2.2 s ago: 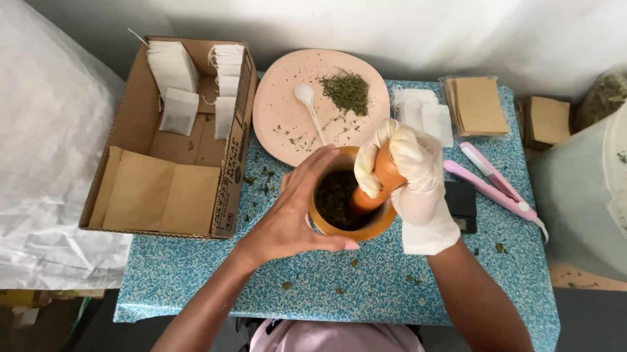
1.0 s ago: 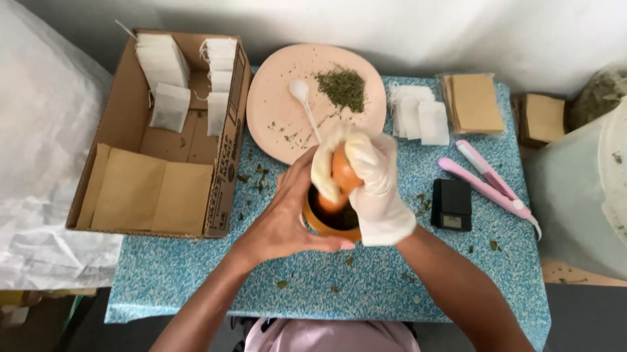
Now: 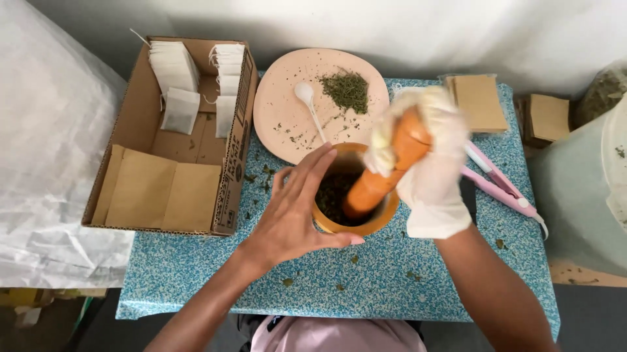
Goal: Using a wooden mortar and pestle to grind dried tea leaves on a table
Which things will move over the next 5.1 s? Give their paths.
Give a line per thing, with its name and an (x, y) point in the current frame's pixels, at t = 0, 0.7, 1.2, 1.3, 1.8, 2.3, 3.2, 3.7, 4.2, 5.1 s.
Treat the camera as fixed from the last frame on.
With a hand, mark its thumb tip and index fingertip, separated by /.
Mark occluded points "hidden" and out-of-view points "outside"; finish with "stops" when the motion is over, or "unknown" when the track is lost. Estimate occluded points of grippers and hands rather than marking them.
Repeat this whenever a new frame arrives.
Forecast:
wooden pestle: (385, 170) (369, 166) (363, 170) (365, 167) (391, 164) (385, 158) (381, 152) (359, 174) (384, 154) (356, 152)
left hand: (359, 247)/(333, 152) (349, 244)/(334, 141) (349, 243)/(334, 142) (349, 245)/(334, 142) (349, 243)/(334, 142) (349, 243)/(336, 143) (350, 243)/(338, 147) (349, 242)/(339, 148) (348, 243)/(338, 147) (349, 246)/(319, 137)
right hand: (414, 100)/(391, 123) (373, 98)/(370, 149) (371, 133)/(342, 176) (370, 111)/(344, 153) (434, 110)/(387, 150) (438, 113)/(396, 117) (463, 102)/(382, 129) (416, 133)/(356, 148) (444, 118)/(378, 135) (376, 112)/(339, 138)

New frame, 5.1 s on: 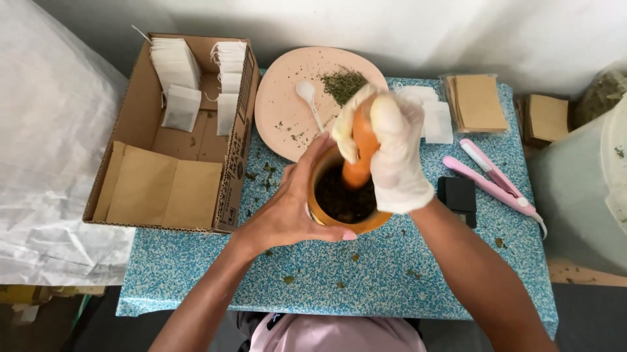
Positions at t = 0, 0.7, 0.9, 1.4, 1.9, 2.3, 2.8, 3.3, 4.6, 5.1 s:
wooden mortar: (352, 190) (352, 186) (351, 187) (354, 185) (355, 187) (353, 189) (356, 188) (353, 188) (367, 188) (362, 187)
wooden pestle: (362, 147) (380, 161) (362, 148) (396, 161) (377, 156) (362, 153) (395, 154) (386, 154) (412, 143) (393, 159)
left hand: (352, 242)/(323, 133) (352, 238)/(330, 138) (353, 237)/(333, 137) (352, 238)/(331, 137) (355, 240)/(331, 137) (355, 239)/(331, 139) (354, 240)/(334, 140) (366, 243)/(329, 144) (355, 243)/(347, 140) (372, 240)/(330, 153)
right hand: (384, 107)/(345, 134) (413, 139)/(382, 136) (398, 104)/(369, 113) (436, 147)/(399, 141) (392, 88)/(372, 118) (393, 72)/(366, 117) (439, 104)/(378, 154) (427, 110)/(391, 129) (460, 92)/(400, 130) (391, 126)/(376, 136)

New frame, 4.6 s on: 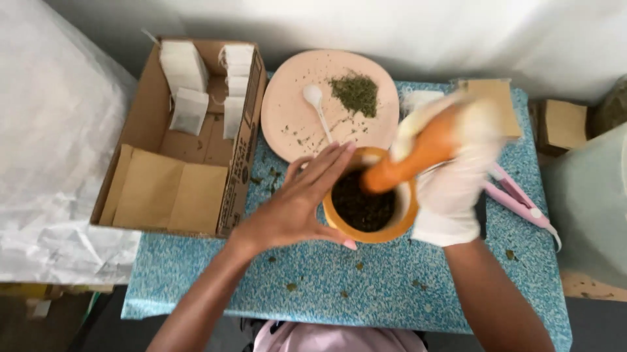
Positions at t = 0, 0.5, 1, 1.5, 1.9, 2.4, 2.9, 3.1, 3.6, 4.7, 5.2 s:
wooden mortar: (369, 196) (364, 194) (360, 195) (364, 192) (364, 193) (358, 195) (360, 198) (360, 197) (360, 191) (286, 194) (380, 192)
wooden pestle: (414, 154) (394, 169) (371, 163) (412, 172) (416, 162) (370, 161) (367, 179) (379, 175) (342, 171) (291, 154) (397, 148)
left hand: (356, 252)/(350, 147) (374, 248)/(332, 159) (378, 244)/(328, 160) (374, 249)/(328, 159) (360, 249)/(348, 136) (367, 246)/(335, 138) (374, 237)/(363, 165) (375, 212)/(367, 176) (352, 205)/(344, 159) (306, 235)/(249, 160) (389, 245)/(354, 152)
right hand: (465, 102)/(402, 140) (393, 135)/(377, 145) (411, 132)/(372, 135) (470, 112)/(401, 177) (473, 119)/(403, 156) (389, 97)/(358, 147) (393, 137)/(346, 179) (479, 155)/(393, 137) (359, 243)/(366, 172) (312, 193)/(315, 145) (382, 155)/(393, 139)

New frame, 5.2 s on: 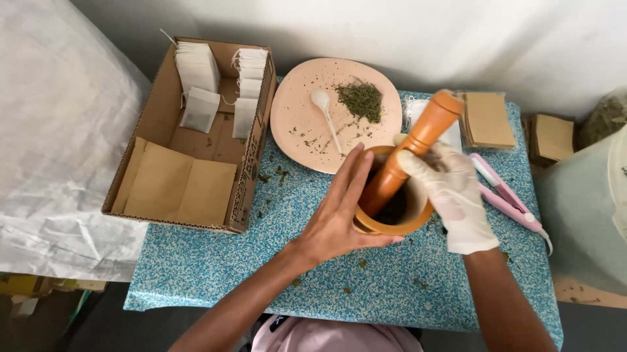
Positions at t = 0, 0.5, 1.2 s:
wooden pestle: (409, 152) (401, 93) (276, 183)
left hand: (399, 243)/(369, 152) (394, 190)/(359, 93) (280, 198)/(283, 170)
right hand: (394, 157)/(404, 143) (388, 97)/(385, 96) (369, 149)/(371, 141)

